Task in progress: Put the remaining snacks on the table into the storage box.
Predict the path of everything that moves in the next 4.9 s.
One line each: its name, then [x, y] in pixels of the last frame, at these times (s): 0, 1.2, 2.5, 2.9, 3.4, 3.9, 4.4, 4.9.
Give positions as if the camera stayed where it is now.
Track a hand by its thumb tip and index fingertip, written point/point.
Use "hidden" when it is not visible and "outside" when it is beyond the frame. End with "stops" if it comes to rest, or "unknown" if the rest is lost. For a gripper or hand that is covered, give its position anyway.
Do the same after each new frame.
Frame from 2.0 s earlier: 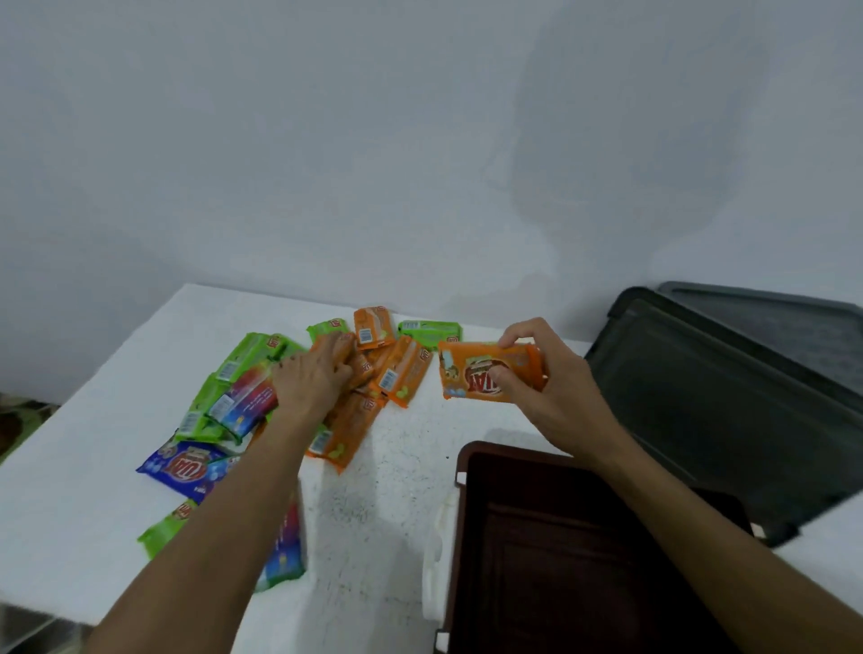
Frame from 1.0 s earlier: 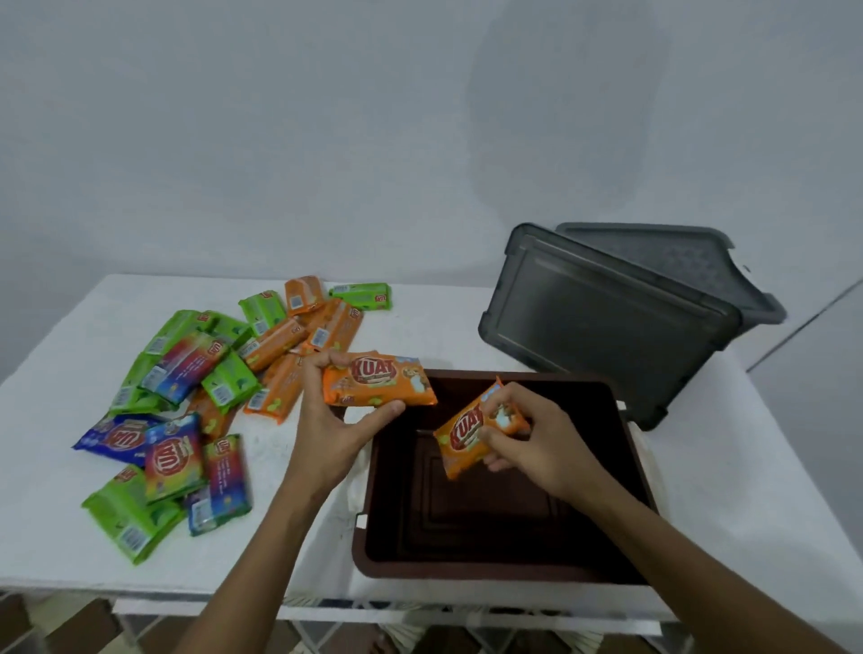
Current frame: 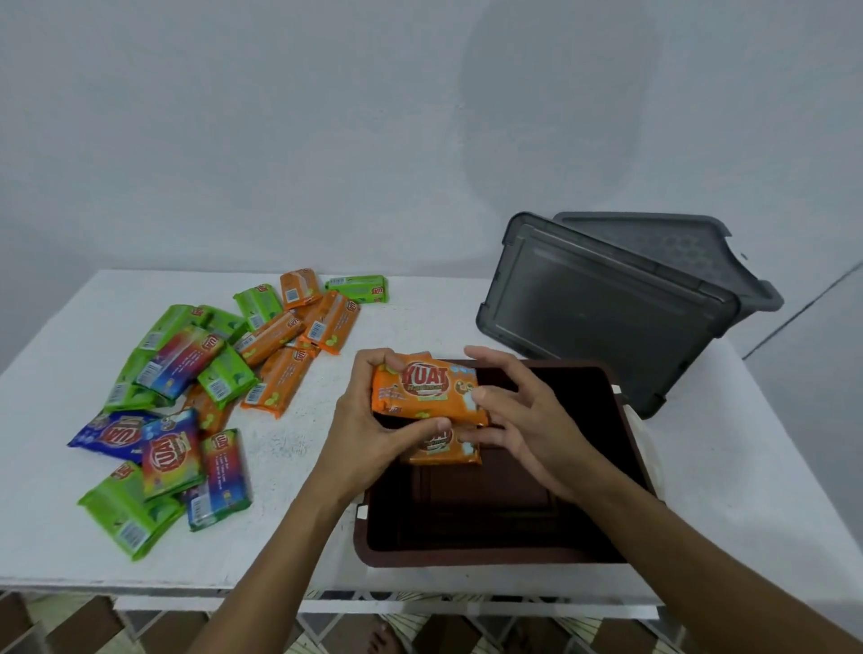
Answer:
orange snack packet: [429, 388] [510, 435] stops
orange snack packet: [332, 321] [332, 321] [358, 298] [438, 306] [443, 427] [437, 433] [440, 440] [440, 440]
orange snack packet: [270, 337] [270, 337] [296, 313] [313, 279] [387, 360] [394, 363] [478, 385] [515, 430]
left hand: [448, 422]/[405, 369] [408, 408]/[409, 386] [306, 335]/[304, 285] [314, 300]/[294, 259] [379, 385]/[365, 341] [387, 389]/[374, 343] [449, 410]/[447, 359] [406, 401]/[410, 378]
right hand: [472, 394]/[461, 364] [504, 405]/[494, 396] [370, 292]/[353, 289] [463, 306]/[446, 279] [465, 429]/[448, 406] [463, 430]/[442, 407] [513, 392]/[497, 374] [538, 423]/[522, 408]

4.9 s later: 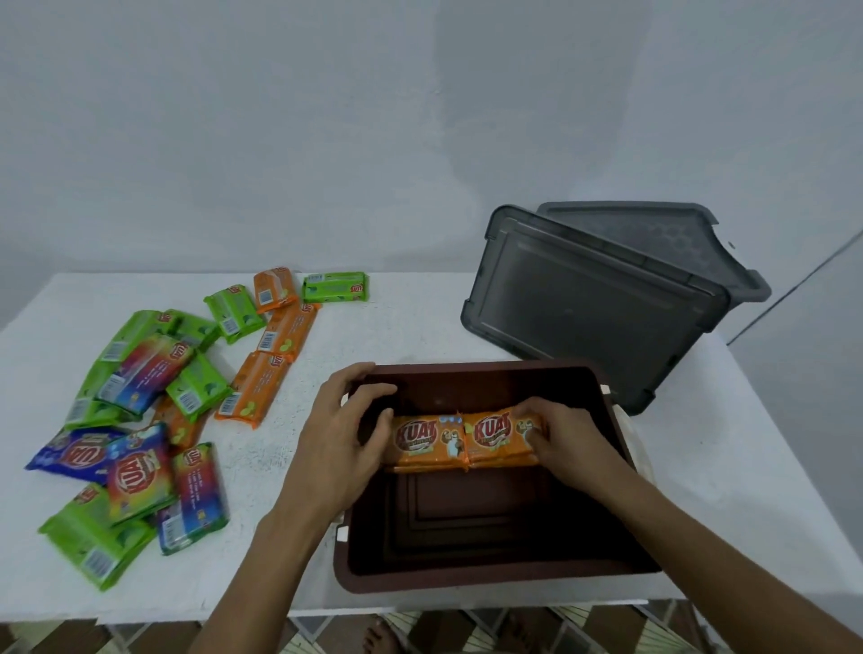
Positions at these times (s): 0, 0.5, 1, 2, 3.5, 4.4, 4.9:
green snack packet: [334, 286] [334, 286] [329, 282] [386, 267] [414, 433] stops
orange snack packet: [287, 328] [287, 328] [291, 318] [301, 304] [386, 362] [502, 429] [524, 422]
left hand: [387, 412]/[392, 387] [366, 396]/[367, 367] [288, 342]/[276, 325] [326, 325]/[301, 271] [388, 390]/[356, 339] [396, 406]/[401, 378] [313, 408]/[318, 394]
right hand: [527, 427]/[510, 410] [467, 372]/[466, 373] [358, 292]/[350, 280] [389, 287]/[388, 248] [452, 390]/[444, 365] [519, 419]/[510, 395] [393, 378]/[391, 361]

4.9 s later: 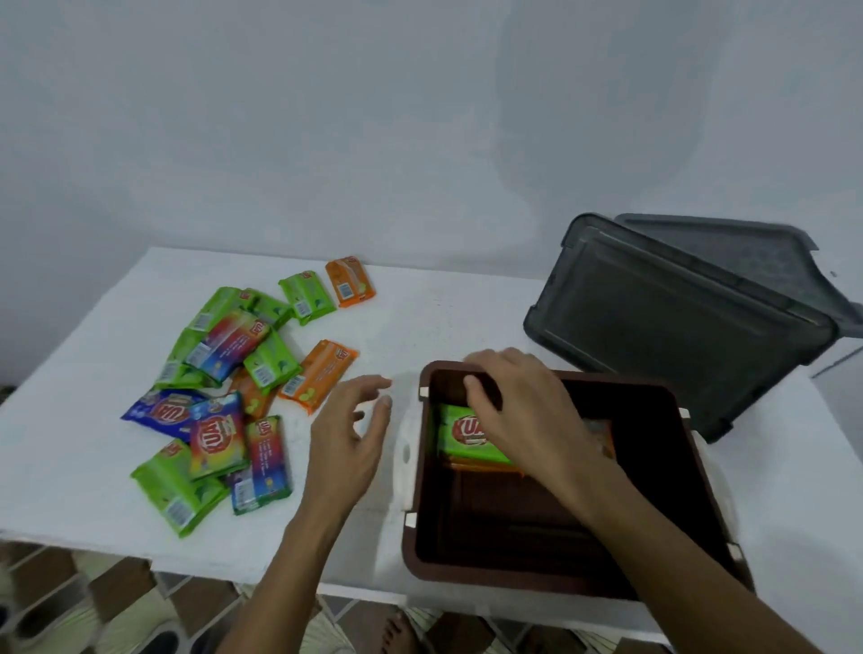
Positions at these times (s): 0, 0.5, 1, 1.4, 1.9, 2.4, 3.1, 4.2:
orange snack packet: [320, 373] [302, 375] [320, 374] [334, 374] [343, 347] [511, 371] [481, 425] [481, 430]
rainbow snack packet: [260, 464] [277, 430] [277, 433] [294, 438] [304, 428] [362, 336] [443, 366] [568, 432]
left hand: [384, 395]/[389, 383] [291, 465]/[258, 441] [288, 479]/[279, 442] [290, 481]/[298, 442] [306, 458]/[304, 429] [363, 355]/[348, 321] [431, 385]/[420, 346] [431, 388]/[451, 371]
right hand: [468, 376]/[464, 359] [296, 406]/[297, 355] [328, 406]/[318, 362] [344, 397]/[315, 382] [360, 341]/[342, 323] [531, 378]/[512, 346] [502, 430]/[488, 393] [595, 431]/[587, 409]

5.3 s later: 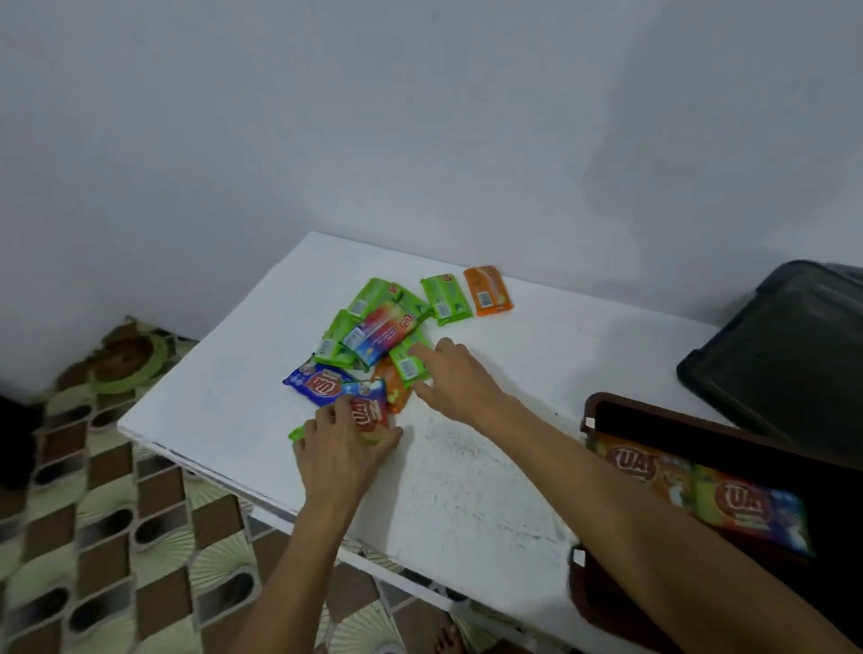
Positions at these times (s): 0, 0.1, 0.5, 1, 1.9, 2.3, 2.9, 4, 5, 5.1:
green snack packet: [411, 356] [411, 352] [422, 351] [558, 344] [648, 459] [638, 462] stops
rainbow snack packet: [365, 409] [367, 408] [377, 406] [449, 383] [596, 414] [607, 417] [788, 489] [769, 504] stops
rainbow snack packet: [379, 332] [379, 332] [379, 332] [379, 332] [379, 332] [379, 332] [379, 332] [379, 332] [418, 330] [425, 327]
left hand: [399, 426]/[347, 404] [401, 432]/[348, 406] [392, 431]/[367, 396] [462, 408]/[457, 376] [605, 445]/[601, 406] [608, 445]/[609, 396] [680, 473]/[682, 423] [548, 403]/[554, 390] [426, 331]/[425, 310] [432, 330]/[433, 303]
right hand: [415, 377]/[412, 346] [401, 380]/[393, 353] [437, 368]/[405, 345] [592, 350]/[588, 323] [703, 488]/[688, 447] [694, 477]/[680, 433] [846, 505]/[823, 467] [660, 382]/[654, 354] [498, 317]/[481, 300] [517, 307]/[486, 283]

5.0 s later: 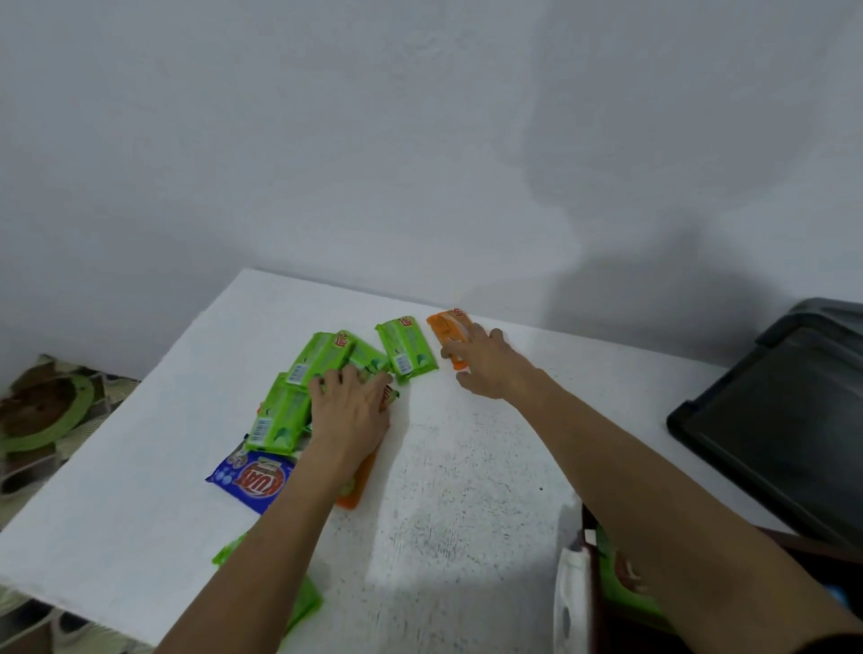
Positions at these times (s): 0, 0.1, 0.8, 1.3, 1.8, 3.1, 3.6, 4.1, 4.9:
orange snack packet: [453, 334] [461, 326] [750, 505] outside outside outside stops
rainbow snack packet: [375, 395] [384, 394] [553, 452] [641, 550] [640, 550] outside outside stops
orange snack packet: [356, 481] [356, 481] [356, 481] [356, 481] [356, 481] [356, 481] [356, 481] [356, 481] [358, 452]
green snack packet: [270, 583] [270, 583] [270, 583] [270, 583] [270, 583] [270, 583] [270, 583] [273, 564] [278, 571]
left hand: [385, 398]/[382, 371] [392, 398]/[391, 364] [523, 483]/[522, 425] [616, 575]/[604, 510] [618, 576]/[605, 508] [661, 635]/[644, 579] [652, 647]/[652, 603] [311, 570]/[264, 538] [311, 568]/[272, 531]
right hand: [467, 370]/[447, 349] [488, 358]/[451, 332] [809, 526]/[790, 478] outside outside outside outside [382, 504]/[365, 465] [356, 503]/[328, 464]

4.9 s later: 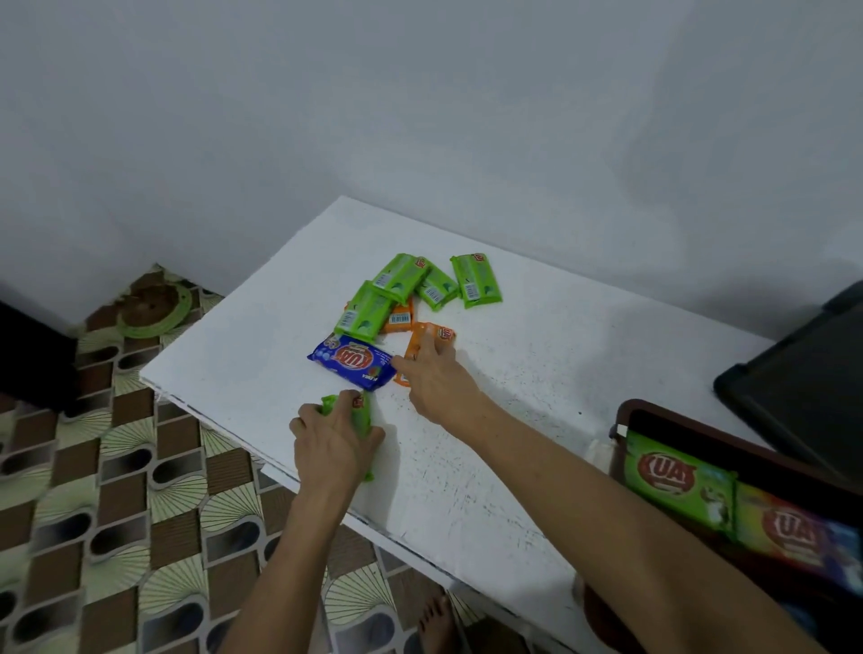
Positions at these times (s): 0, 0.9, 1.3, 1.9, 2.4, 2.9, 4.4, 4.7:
orange snack packet: [425, 351] [675, 457] [714, 587] [649, 560] stops
green snack packet: [351, 425] [553, 397] [699, 473] [714, 495] outside [774, 620] hidden [758, 597]
green snack packet: [476, 279] [476, 279] [476, 279] [476, 279] [476, 279] [476, 279] [485, 269] [528, 278]
green snack packet: [401, 275] [401, 275] [401, 275] [401, 275] [401, 275] [401, 275] [407, 272] [444, 280]
left hand: [378, 424]/[351, 393] [545, 418]/[523, 376] [657, 485]/[651, 438] [676, 507]/[686, 461] [727, 544]/[735, 485] [669, 521]/[675, 492] [413, 287]/[393, 272] [449, 296]/[438, 254]
right hand: [417, 391]/[398, 356] [717, 475]/[705, 427] [775, 613]/[757, 584] [716, 579]/[697, 560] outside [803, 632]/[794, 603] [501, 296]/[479, 279] [556, 286]/[538, 265]

